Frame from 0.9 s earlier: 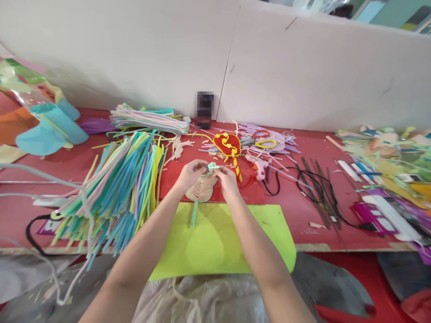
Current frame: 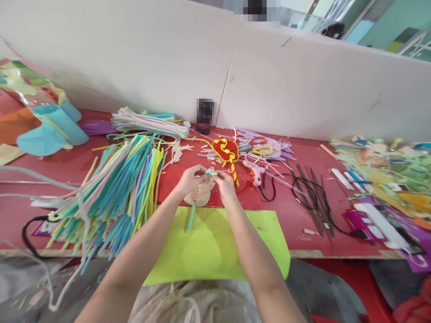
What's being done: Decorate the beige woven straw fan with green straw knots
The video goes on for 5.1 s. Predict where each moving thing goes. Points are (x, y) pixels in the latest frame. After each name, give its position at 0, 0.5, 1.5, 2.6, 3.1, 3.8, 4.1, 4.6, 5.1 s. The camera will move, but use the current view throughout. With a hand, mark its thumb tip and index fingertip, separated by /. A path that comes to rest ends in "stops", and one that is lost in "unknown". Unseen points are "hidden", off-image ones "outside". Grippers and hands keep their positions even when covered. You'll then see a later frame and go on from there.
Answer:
left hand: (207, 177)/(207, 175) (208, 175)/(206, 174) (205, 177)/(207, 176) (201, 171)/(203, 169) (203, 171)/(204, 169) stops

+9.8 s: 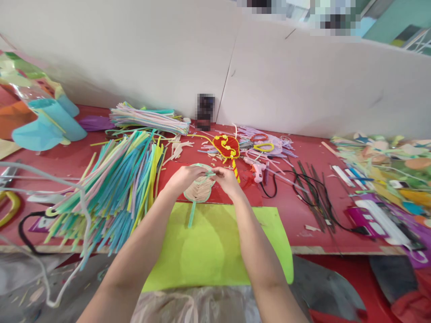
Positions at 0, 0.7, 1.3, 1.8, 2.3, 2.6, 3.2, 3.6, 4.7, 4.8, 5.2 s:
right hand: (209, 176)/(209, 172) (209, 176)/(208, 174) (211, 173)/(210, 172) (212, 172)/(210, 171) (211, 170)/(209, 171) (212, 169)/(211, 170) (212, 167)/(211, 167) (215, 165)/(211, 168) (210, 171)/(211, 172) stops

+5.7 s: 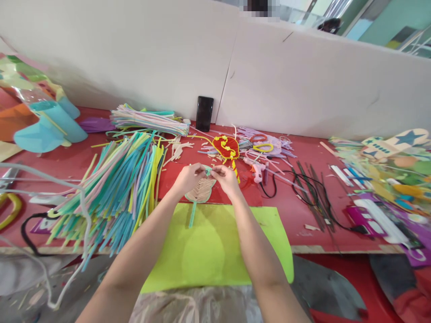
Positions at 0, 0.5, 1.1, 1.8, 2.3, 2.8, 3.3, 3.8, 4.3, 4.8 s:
light green flexible straw: (208, 170) (208, 169) (208, 169) (209, 169) (206, 155) (204, 157) (211, 163) (214, 165) (215, 166) (214, 169)

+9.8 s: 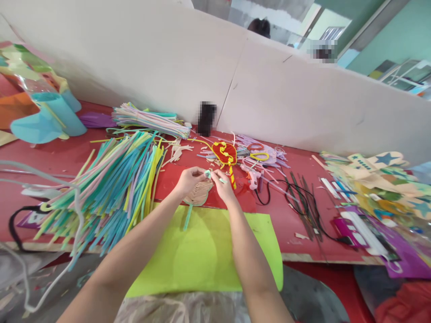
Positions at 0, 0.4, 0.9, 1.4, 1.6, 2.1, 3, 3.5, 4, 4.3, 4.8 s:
light green flexible straw: (211, 175) (210, 175) (209, 174) (212, 175) (213, 175) (212, 174) (212, 174) (215, 175) (215, 175) (215, 175) (222, 178)
left hand: (208, 175)/(207, 175) (208, 175)/(206, 175) (207, 175)/(205, 175) (206, 174)/(204, 174) (206, 173)/(205, 174) (206, 172)/(206, 174) (206, 174)/(206, 178) (204, 174)/(204, 176) (204, 174)/(203, 177) (204, 175)/(205, 177) (203, 167)/(205, 173)
right hand: (212, 173)/(212, 180) (211, 175)/(211, 181) (214, 171)/(211, 178) (210, 174)/(209, 176) (211, 174)/(211, 177) (212, 172)/(211, 175) (212, 172)/(211, 176) (212, 171)/(210, 173) (212, 172)/(210, 175) (211, 172)/(209, 171) (220, 171)/(217, 167)

